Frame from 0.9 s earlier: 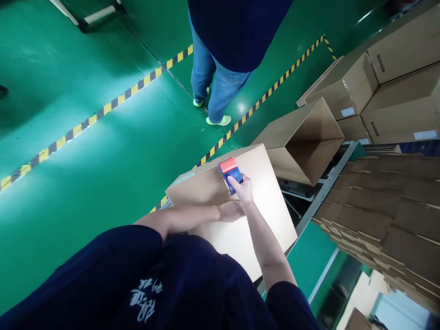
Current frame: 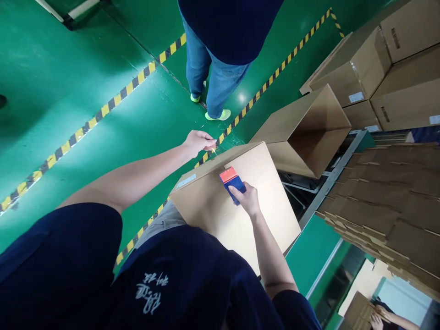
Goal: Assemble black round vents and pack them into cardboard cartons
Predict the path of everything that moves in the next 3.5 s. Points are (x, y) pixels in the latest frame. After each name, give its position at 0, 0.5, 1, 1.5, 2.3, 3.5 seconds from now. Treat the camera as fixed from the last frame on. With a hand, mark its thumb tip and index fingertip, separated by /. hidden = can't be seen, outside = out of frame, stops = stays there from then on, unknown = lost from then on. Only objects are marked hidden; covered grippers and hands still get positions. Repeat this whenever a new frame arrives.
orange and blue tape dispenser: (233, 183) (237, 178) (243, 181) (265, 221) (294, 273) (296, 317)
large closed cardboard carton: (235, 211) (237, 204) (241, 208) (262, 226) (278, 235) (273, 240)
left hand: (217, 140)/(212, 141) (217, 159)/(215, 157) (225, 153)/(221, 154) (228, 155)/(227, 146) (261, 214)/(264, 200) (271, 273)/(265, 264)
right hand: (229, 187)/(236, 192) (231, 186)/(239, 194) (231, 187)/(240, 195) (245, 215)/(250, 217) (272, 262)/(275, 263) (276, 293)/(271, 290)

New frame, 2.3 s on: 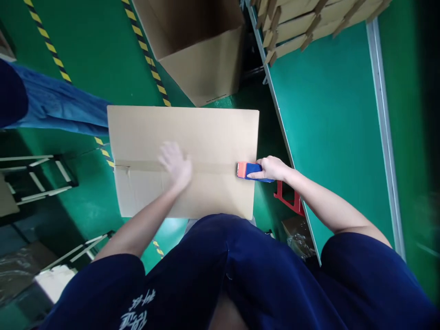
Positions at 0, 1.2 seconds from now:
orange and blue tape dispenser: (253, 171) (294, 189)
large closed cardboard carton: (184, 165) (194, 171)
left hand: (191, 157)/(179, 144) (280, 181)/(271, 178)
right hand: (246, 178)/(259, 174) (290, 194)/(292, 194)

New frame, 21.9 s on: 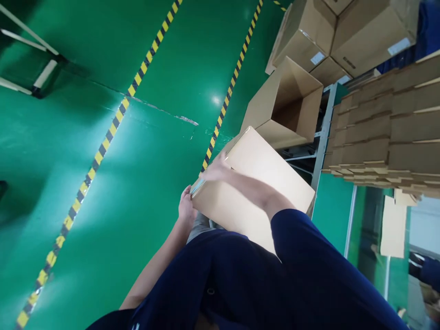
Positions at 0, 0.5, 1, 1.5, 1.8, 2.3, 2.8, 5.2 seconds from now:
large closed cardboard carton: (251, 192) (257, 186) (276, 203) (288, 212) (294, 206) (285, 202) (286, 206) (249, 198)
right hand: (201, 171)/(207, 169) (211, 194)/(207, 188) (278, 259)/(273, 254) (280, 252)/(275, 247) (287, 254)/(281, 247) (289, 247)/(278, 236) (309, 223)/(297, 210) (248, 205)/(255, 211)

